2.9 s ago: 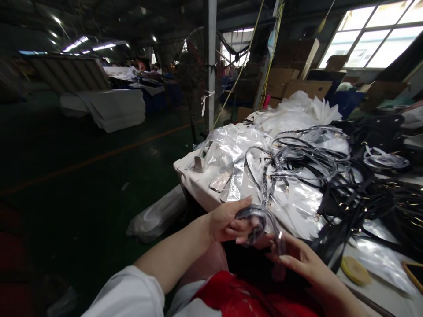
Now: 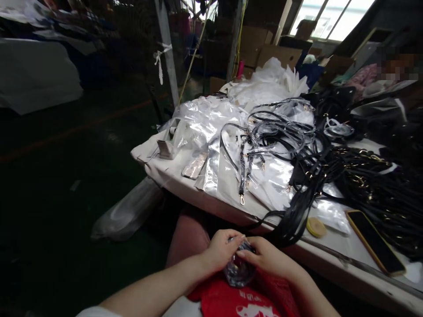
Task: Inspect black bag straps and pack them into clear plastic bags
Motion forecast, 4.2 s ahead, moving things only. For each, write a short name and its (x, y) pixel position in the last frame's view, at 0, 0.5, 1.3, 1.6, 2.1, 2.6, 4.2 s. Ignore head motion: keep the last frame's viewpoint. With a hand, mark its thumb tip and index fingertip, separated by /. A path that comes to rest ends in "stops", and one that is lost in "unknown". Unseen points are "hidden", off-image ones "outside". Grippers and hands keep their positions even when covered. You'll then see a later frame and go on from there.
black strap in clear plastic sleeve: (239, 267) (236, 264) (236, 270) (236, 272) (233, 283) (241, 286) (240, 280)
white serrated paper tie: hidden (276, 193) (244, 268) (245, 271) (242, 248) (243, 265) (248, 259)
left hand: (245, 238)/(247, 244) (244, 245)/(246, 250) (242, 243)/(244, 250) (242, 242)/(244, 251) (244, 247)/(245, 253) (247, 250)/(248, 260) (253, 247)/(246, 261)
right hand: (239, 251)/(238, 253) (272, 189)/(272, 191) (257, 265)/(266, 279) (259, 272)/(265, 281) (241, 264)/(240, 265) (249, 260)/(254, 266) (254, 243)/(249, 246)

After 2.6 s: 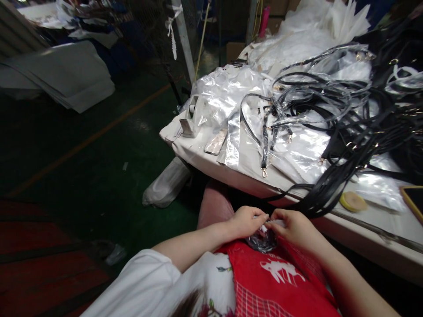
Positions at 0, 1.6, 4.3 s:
black strap in clear plastic sleeve: (262, 240) (263, 235) (420, 76)
right hand: (270, 224)/(275, 229) (276, 210)/(271, 213) (321, 145)/(318, 142)

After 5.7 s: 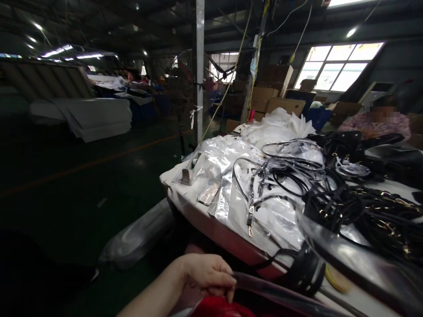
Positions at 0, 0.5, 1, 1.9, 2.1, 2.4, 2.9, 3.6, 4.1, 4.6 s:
black strap in clear plastic sleeve: (284, 293) (278, 316) (270, 311) (254, 286) (255, 284) (252, 282) (250, 251) (229, 251) (255, 258) (252, 258)
left hand: (238, 284)/(229, 308) (237, 304)/outside (234, 298)/outside (239, 296)/(242, 305) (238, 292)/(240, 297) (245, 277)/(244, 299) (239, 229)/(245, 231) (230, 217)/(240, 219) (249, 248)/(255, 277) (251, 259)/(247, 255)

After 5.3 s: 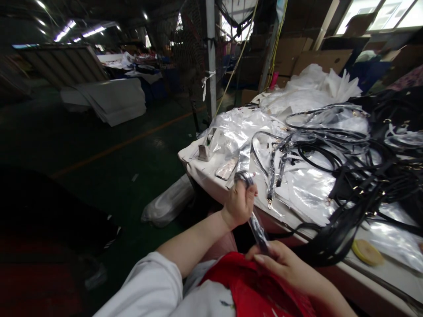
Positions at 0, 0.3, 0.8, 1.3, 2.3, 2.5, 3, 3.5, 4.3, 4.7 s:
black strap in clear plastic sleeve: (252, 216) (280, 233) (246, 196) (261, 207) (273, 226) (277, 243) (270, 235) (262, 270) (267, 275) (265, 272)
left hand: (256, 187)/(259, 184) (278, 235)/(265, 248) (241, 175)/(248, 193) (257, 178)/(271, 207) (285, 245)/(267, 234) (283, 242)/(269, 259) (266, 207)/(274, 228) (271, 248)/(273, 257) (275, 258)/(276, 265) (273, 252)/(273, 262)
right hand: (258, 252)/(251, 259) (285, 236)/(281, 243) (273, 238)/(267, 220) (262, 215)/(256, 205) (291, 244)/(287, 249) (289, 243)/(287, 248) (276, 229)/(270, 232) (268, 256)/(267, 259) (284, 188)/(289, 184) (299, 187)/(304, 185)

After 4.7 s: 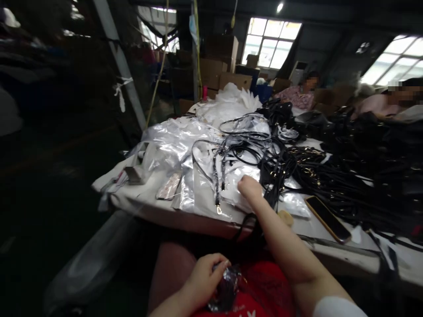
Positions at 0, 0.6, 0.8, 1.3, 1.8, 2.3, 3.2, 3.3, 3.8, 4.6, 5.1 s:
black strap in clear plastic sleeve: (225, 289) (227, 289) (228, 291) (224, 286) (228, 286) (224, 293) (228, 295) (232, 293) (228, 282) (230, 285) (232, 250)
white serrated paper tie: hidden hidden hidden (231, 228) (228, 283) (227, 271) (224, 263) (228, 262) (230, 248) (233, 245) (234, 236)
left hand: (228, 262)/(231, 271) (229, 265)/(232, 269) (229, 266)/(232, 273) (229, 252)/(231, 266) (228, 256)/(232, 266) (227, 260)/(231, 268) (230, 269)/(226, 283) (232, 272)/(229, 284) (234, 254)/(234, 268) (236, 244)/(237, 270) (223, 227)/(222, 237)
right hand: (239, 186)/(242, 183) (230, 190)/(233, 187) (236, 187)/(239, 182) (244, 231)/(249, 241) (238, 289)/(246, 301) (227, 286)/(228, 290) (225, 252)/(231, 261) (223, 246)/(226, 260) (232, 247)/(231, 255) (233, 239)/(235, 256) (244, 238)/(240, 235)

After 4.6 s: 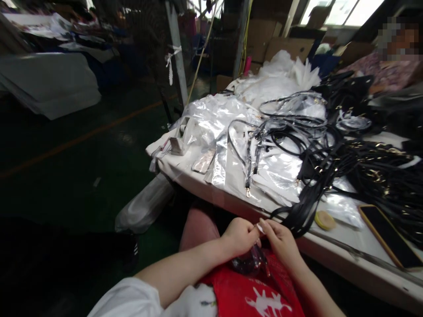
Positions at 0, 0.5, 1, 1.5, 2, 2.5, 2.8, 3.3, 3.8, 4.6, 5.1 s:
black strap in clear plastic sleeve: (250, 260) (252, 232) (372, 126) (351, 122) stops
black strap in clear plastic sleeve: (249, 163) (249, 163) (249, 163) (249, 163) (249, 163) (253, 166) (250, 171) (296, 192) (244, 198) (256, 222) (255, 224)
white serrated paper tie: (260, 228) (262, 220) outside hidden hidden hidden hidden hidden hidden hidden hidden
left hand: (263, 228)/(260, 250) (252, 209)/(249, 217) (249, 216)/(250, 221) (246, 222)/(244, 228) (245, 228)/(240, 230) unknown
right hand: (261, 222)/(260, 238) (276, 225)/(270, 221) (406, 139)/(396, 145) (300, 181)/(300, 182) (261, 159)/(261, 158) (247, 153)/(247, 155) (239, 204)/(234, 206) (302, 176)/(285, 174) unknown

